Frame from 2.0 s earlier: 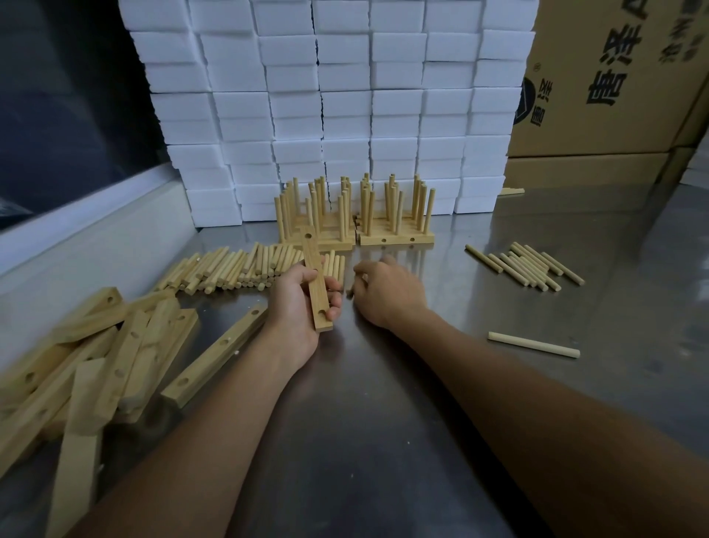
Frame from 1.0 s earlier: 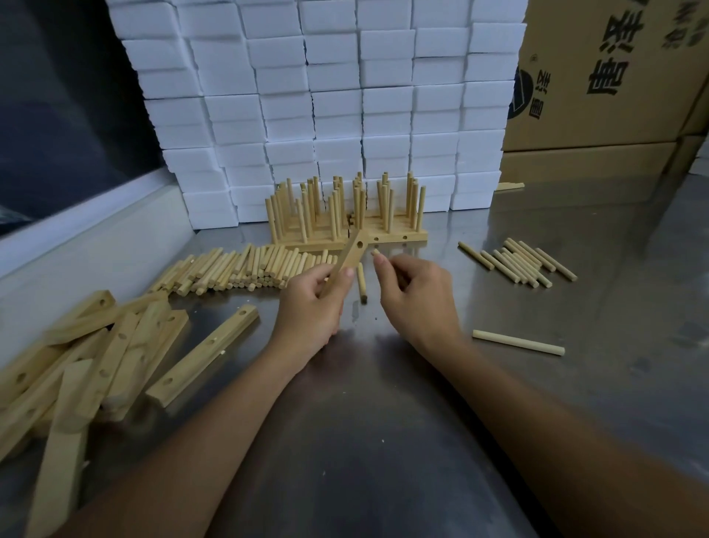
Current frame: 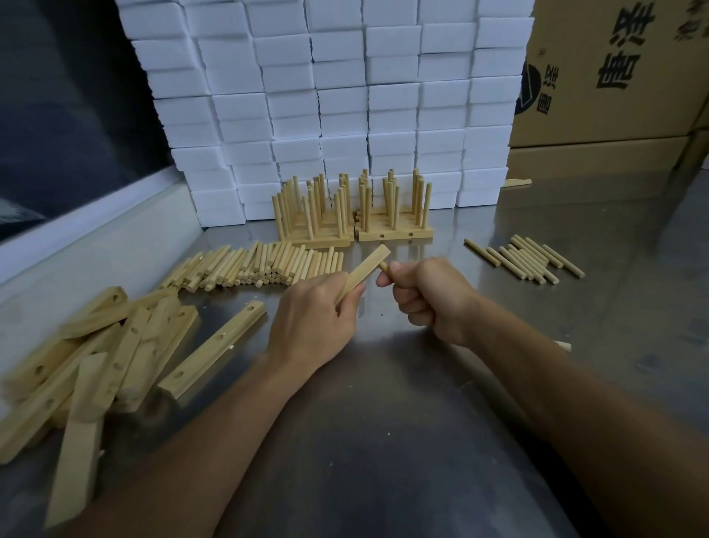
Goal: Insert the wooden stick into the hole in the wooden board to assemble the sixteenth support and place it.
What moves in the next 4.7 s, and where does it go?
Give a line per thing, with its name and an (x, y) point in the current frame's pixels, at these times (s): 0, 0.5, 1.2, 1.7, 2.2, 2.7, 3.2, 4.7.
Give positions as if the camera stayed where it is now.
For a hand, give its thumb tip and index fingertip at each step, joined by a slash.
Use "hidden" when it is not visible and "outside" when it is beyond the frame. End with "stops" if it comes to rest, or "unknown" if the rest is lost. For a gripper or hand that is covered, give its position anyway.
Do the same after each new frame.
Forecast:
wooden board with three holes: (351, 284) (351, 283) (305, 267) (313, 264) (334, 260) (337, 264) (347, 264) (350, 267)
round wooden stick: (385, 268) (385, 265) (334, 223) (348, 225) (371, 222) (353, 207) (379, 217) (399, 238)
round wooden stick: (356, 278) (356, 278) (421, 278) (459, 278) (429, 248) (391, 254) (371, 275) (360, 271)
left hand: (358, 286)/(341, 305) (358, 285)/(344, 302) (305, 277)/(317, 287) (312, 266)/(323, 279) (333, 259)/(343, 254) (343, 269)/(350, 276) (350, 274)/(361, 277) (337, 269)/(357, 280)
right hand: (393, 266)/(380, 283) (387, 255)/(378, 282) (458, 271)/(471, 266) (469, 284)/(469, 280) (431, 248)/(431, 244) (388, 252)/(391, 257) (359, 269)/(356, 269) (366, 263)/(360, 280)

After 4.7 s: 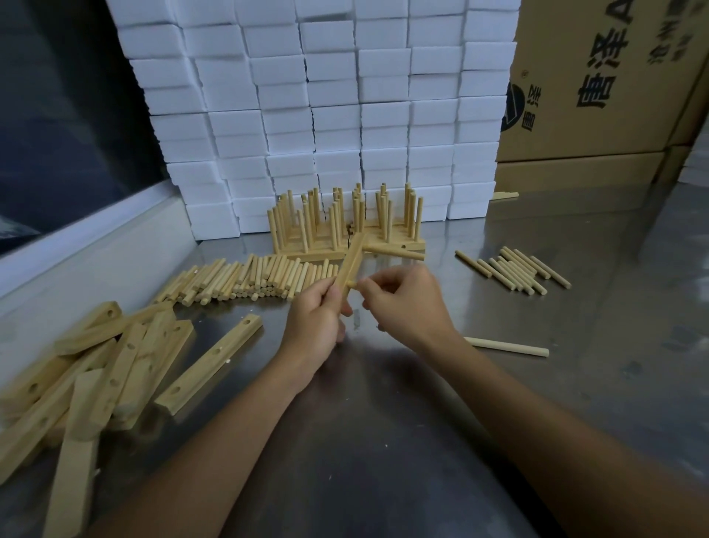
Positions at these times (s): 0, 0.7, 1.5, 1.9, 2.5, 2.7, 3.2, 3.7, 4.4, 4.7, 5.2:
wooden board with three holes: (346, 280) (298, 281) (300, 286) (300, 285) (298, 281) (302, 284) (310, 284) (318, 283) (326, 278) (327, 286) (411, 271)
round wooden stick: (393, 252) (301, 228) (303, 229) (307, 227) (314, 221) (306, 220) (326, 223) (347, 227) (320, 217) (306, 233) (392, 230)
round wooden stick: (357, 285) (308, 250) (311, 250) (313, 250) (324, 251) (313, 248) (329, 255) (352, 266) (352, 248) (349, 250) (425, 240)
pale round wooden stick: (506, 346) (506, 346) (525, 347) (465, 312) (388, 266) (353, 284) (352, 305) (345, 315) (389, 272) (390, 264) (458, 253)
left hand: (333, 282)/(352, 293) (290, 282)/(307, 283) (294, 283)/(311, 284) (293, 281)/(312, 283) (292, 266)/(315, 291) (297, 271)/(317, 293) (300, 270)/(322, 295) (304, 268)/(327, 299) (328, 275)/(340, 281) (339, 285)/(337, 283) (331, 292)/(334, 291)
right hand: (362, 276)/(355, 292) (441, 304)/(449, 293) (477, 352)/(477, 342) (423, 266)/(429, 276) (388, 264)/(384, 265) (357, 283)/(350, 282) (340, 303)/(335, 307) (327, 304)/(342, 324) (378, 271)/(371, 289) (361, 291)/(363, 300) (433, 274)/(439, 286)

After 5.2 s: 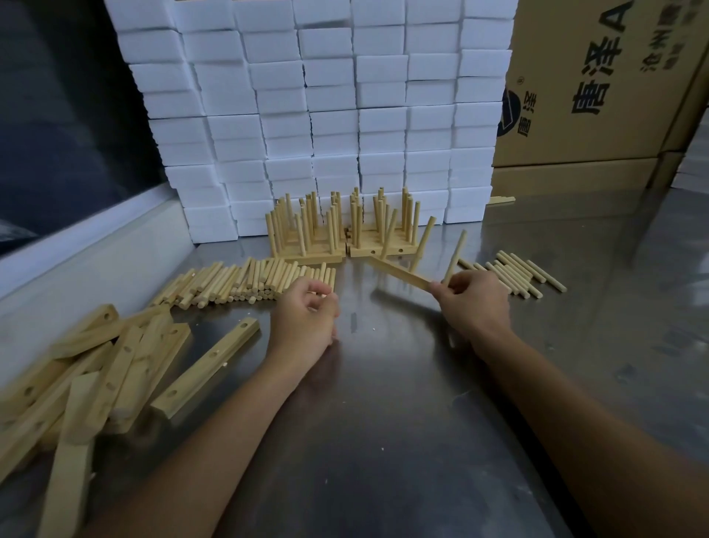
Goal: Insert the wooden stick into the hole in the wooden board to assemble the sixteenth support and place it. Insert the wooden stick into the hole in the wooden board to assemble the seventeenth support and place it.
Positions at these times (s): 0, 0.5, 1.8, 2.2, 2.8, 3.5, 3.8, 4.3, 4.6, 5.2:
wooden board with three holes: (408, 275) (394, 269) (385, 255) stops
wooden board with three holes: (206, 367) (206, 367) (206, 367) (187, 380) (296, 349) (310, 324) (289, 317) stops
round wooden stick: (389, 234) (367, 238) (356, 229) stops
round wooden stick: (422, 244) (399, 241) (386, 228) stops
pale round wooden stick: (454, 257) (430, 245) (414, 225) stops
left hand: (328, 296)/(331, 294) (321, 307)/(320, 314) (315, 308)/(315, 316) (263, 327)/(237, 309) (313, 286)/(309, 271) (310, 275)/(312, 292) (278, 285)/(291, 286) (286, 288)/(300, 290) stops
right hand: (430, 278)/(435, 290) (416, 266)/(426, 274) (397, 298)/(409, 301) (408, 297)/(409, 299) (341, 310)/(344, 292) (344, 321)/(339, 307) (338, 306)/(348, 297) (326, 284)/(341, 292) (328, 284)/(336, 291) (330, 275)/(350, 272)

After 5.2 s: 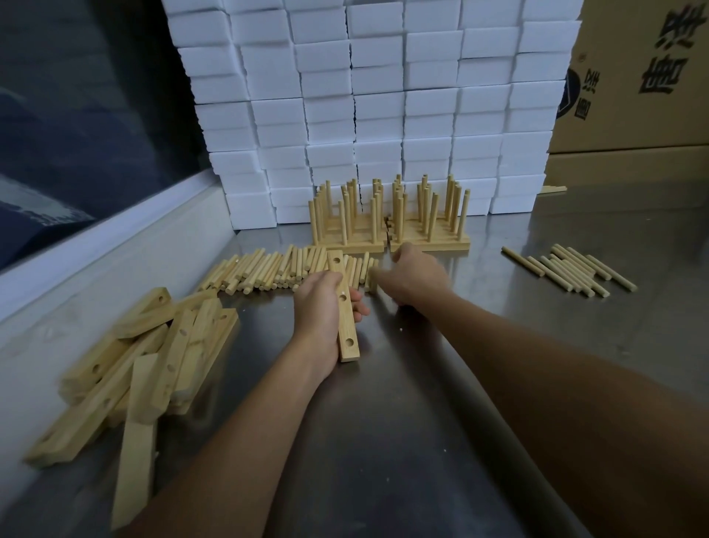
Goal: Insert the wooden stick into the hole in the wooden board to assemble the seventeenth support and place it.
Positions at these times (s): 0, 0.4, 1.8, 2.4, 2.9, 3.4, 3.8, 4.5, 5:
wooden board with three holes: (343, 305) (343, 305) (367, 309) (371, 311) (375, 311) (346, 303) (336, 300) stops
round wooden stick: (374, 274) (381, 268) (411, 277) (418, 282) (428, 277) (358, 236) (343, 232) stops
round wooden stick: (364, 270) (364, 270) (364, 270) (364, 270) (364, 270) (364, 270) (364, 270) (376, 269) (401, 254)
left hand: (337, 276)/(348, 277) (337, 276)/(350, 276) (381, 278)/(388, 270) (386, 291)/(391, 266) (387, 292)/(397, 282) (352, 276)/(364, 281) (339, 273)/(349, 277) (343, 274)/(355, 276) (343, 275)/(355, 279)
right hand: (375, 266)/(395, 263) (379, 272)/(392, 283) (407, 274)/(398, 261) (403, 278)/(398, 267) (406, 273)/(413, 271) (390, 288)/(387, 282) (363, 289)/(384, 305) (380, 274)/(393, 284) (424, 253)/(420, 259)

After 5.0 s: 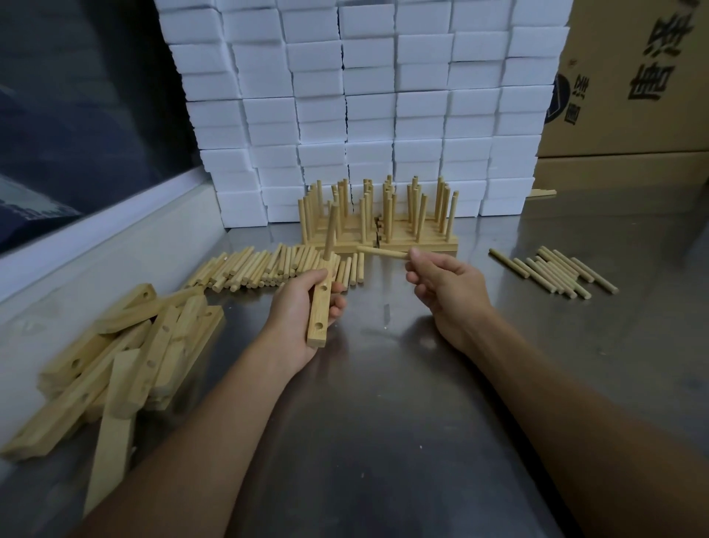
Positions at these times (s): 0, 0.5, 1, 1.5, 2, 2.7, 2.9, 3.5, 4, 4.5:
wooden board with three holes: (321, 298) (322, 298) (322, 298) (321, 299) (322, 301) (338, 307) (338, 308) (339, 307) (328, 303) (328, 302)
round wooden stick: (330, 232) (331, 233) (331, 231) (331, 232) (335, 234) (357, 242) (358, 240) (359, 240) (330, 220) (327, 219)
round wooden stick: (385, 253) (427, 280) (476, 263) (385, 261) (357, 274) (354, 265) (355, 265) (356, 262) (329, 257) (326, 257)
left hand: (328, 273)/(341, 278) (329, 272)/(341, 275) (329, 272)/(342, 276) (327, 272)/(341, 276) (328, 270)/(348, 280) (342, 280)/(355, 281) (343, 280)/(357, 286) (343, 280)/(356, 283) (330, 284)/(344, 287) (329, 280)/(344, 282)
right hand: (408, 253)/(406, 258) (428, 246)/(420, 249) (443, 249)/(433, 247) (378, 254)/(361, 261) (350, 268)/(341, 289) (342, 271)/(350, 279) (341, 270)/(352, 284) (339, 269)/(352, 286) (363, 287)/(368, 277) (345, 285)/(361, 280)

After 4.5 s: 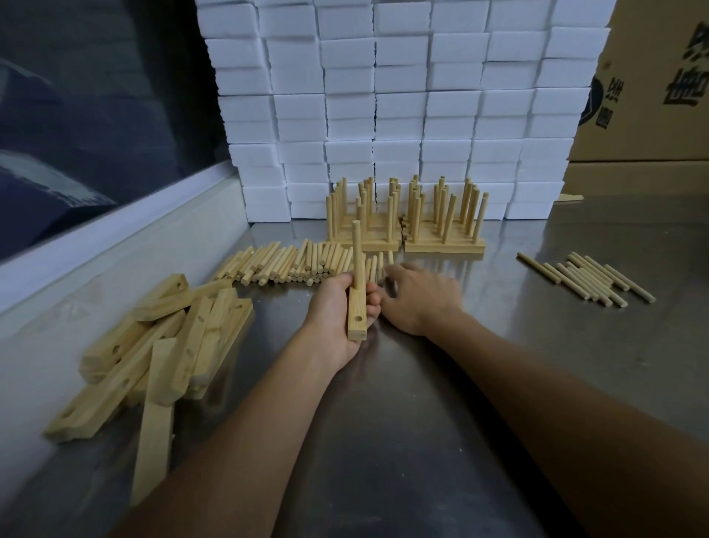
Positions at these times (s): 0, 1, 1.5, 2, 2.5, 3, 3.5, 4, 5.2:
round wooden stick: (360, 216) (361, 227) (361, 228) (362, 228) (360, 227) (355, 216) (360, 235) (357, 232) (363, 238)
round wooden stick: (391, 263) (435, 273) (427, 289) (397, 285) (424, 265) (396, 286) (376, 289) (373, 280) (378, 292)
right hand: (373, 283)/(387, 279) (424, 266)/(427, 268) (449, 255)/(441, 256) (428, 247)/(420, 251) (402, 266)/(393, 273) (360, 310)/(358, 309) (351, 318)/(361, 324) (356, 298)/(359, 308) (356, 305)/(361, 318)

